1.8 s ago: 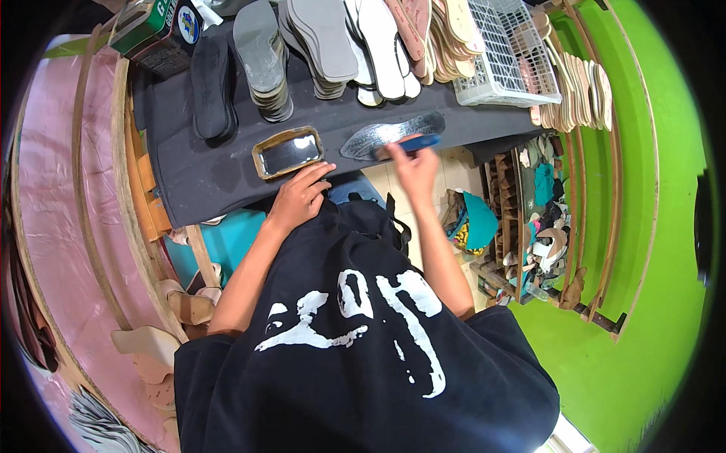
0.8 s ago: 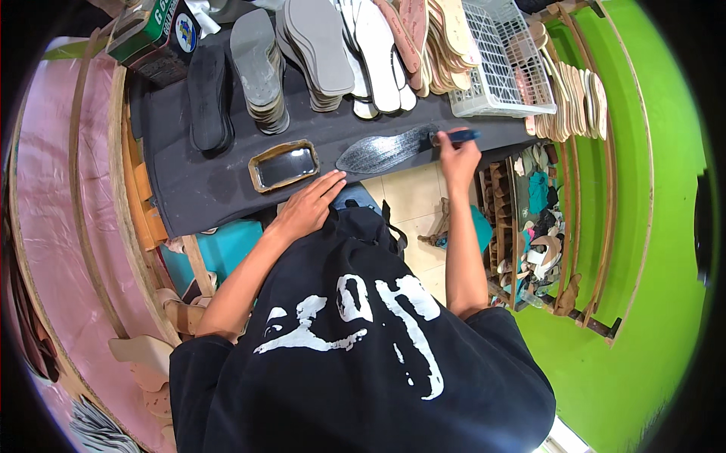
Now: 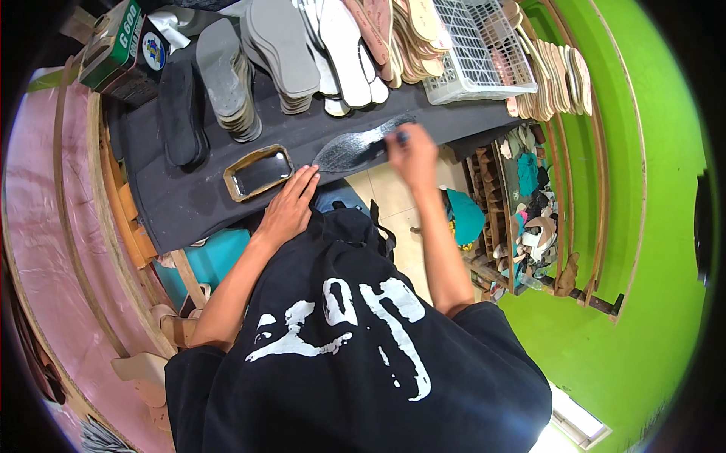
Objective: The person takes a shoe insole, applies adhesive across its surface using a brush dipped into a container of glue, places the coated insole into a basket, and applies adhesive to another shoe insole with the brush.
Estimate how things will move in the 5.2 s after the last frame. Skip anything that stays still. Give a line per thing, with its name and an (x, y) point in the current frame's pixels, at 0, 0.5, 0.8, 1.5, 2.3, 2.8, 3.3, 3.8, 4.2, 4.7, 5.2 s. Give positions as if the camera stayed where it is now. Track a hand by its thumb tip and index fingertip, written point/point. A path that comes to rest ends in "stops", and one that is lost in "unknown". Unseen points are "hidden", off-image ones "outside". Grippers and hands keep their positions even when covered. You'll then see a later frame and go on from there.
blue-handled glue brush: (400, 138) (437, 122) (359, 167) (339, 170) (375, 133) (334, 147) (325, 169) (311, 189) (382, 144) (381, 157) (387, 159)
left hand: (302, 205)/(316, 175) (301, 206)/(315, 179) (301, 206)/(315, 178) (302, 206)/(317, 181) (303, 205)/(313, 196) stops
right hand: (390, 143)/(394, 137) (418, 121)/(425, 125) (356, 163)/(356, 157) (343, 159)/(344, 153) (353, 136)/(363, 136) (323, 150)/(328, 148) (313, 165)/(321, 161) (326, 179)/(320, 172) (363, 147)/(366, 147) (356, 157)/(362, 159) (366, 158)/(374, 161)

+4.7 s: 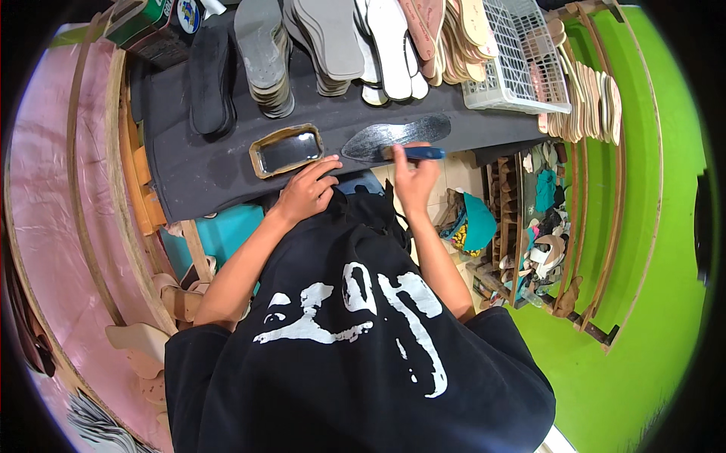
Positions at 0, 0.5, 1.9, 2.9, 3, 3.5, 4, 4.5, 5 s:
blue-handled glue brush: (414, 153) (419, 156) (468, 137) (417, 146) (451, 137) (414, 149) (398, 163) (395, 156) (400, 151)
right hand: (388, 149)/(394, 153) (398, 152)/(405, 156) (452, 131)/(459, 134) (399, 145)/(406, 148) (436, 129)/(441, 135) (393, 149)/(400, 147) (387, 155)/(395, 154) (381, 154)/(389, 158) (407, 154)/(407, 146)

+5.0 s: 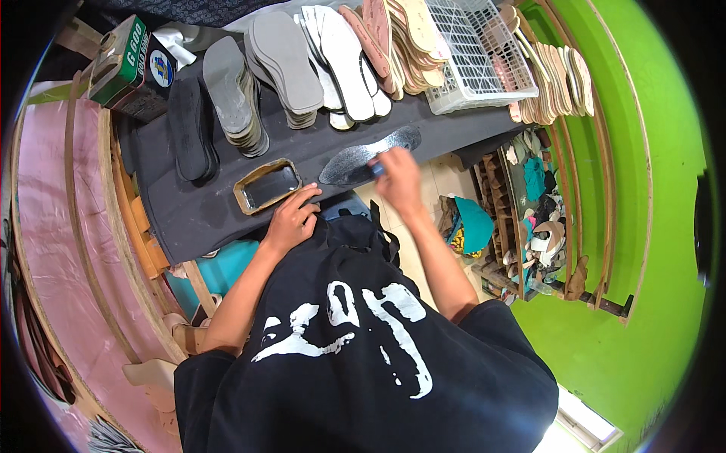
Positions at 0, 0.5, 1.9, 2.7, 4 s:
blue-handled glue brush: (375, 169) (445, 133) (319, 169) (300, 174) (300, 174)
black shoe insole: (369, 155) (369, 155) (369, 155) (367, 159) (395, 156)
left hand: (312, 213)/(315, 211) (311, 214)/(316, 211) (271, 211)/(262, 194) (342, 210)/(346, 196) (367, 190)/(343, 156)
right hand: (383, 170)/(381, 163) (425, 129)/(432, 133) (299, 171)/(306, 166) (371, 158)/(372, 133) (436, 152)/(422, 124)

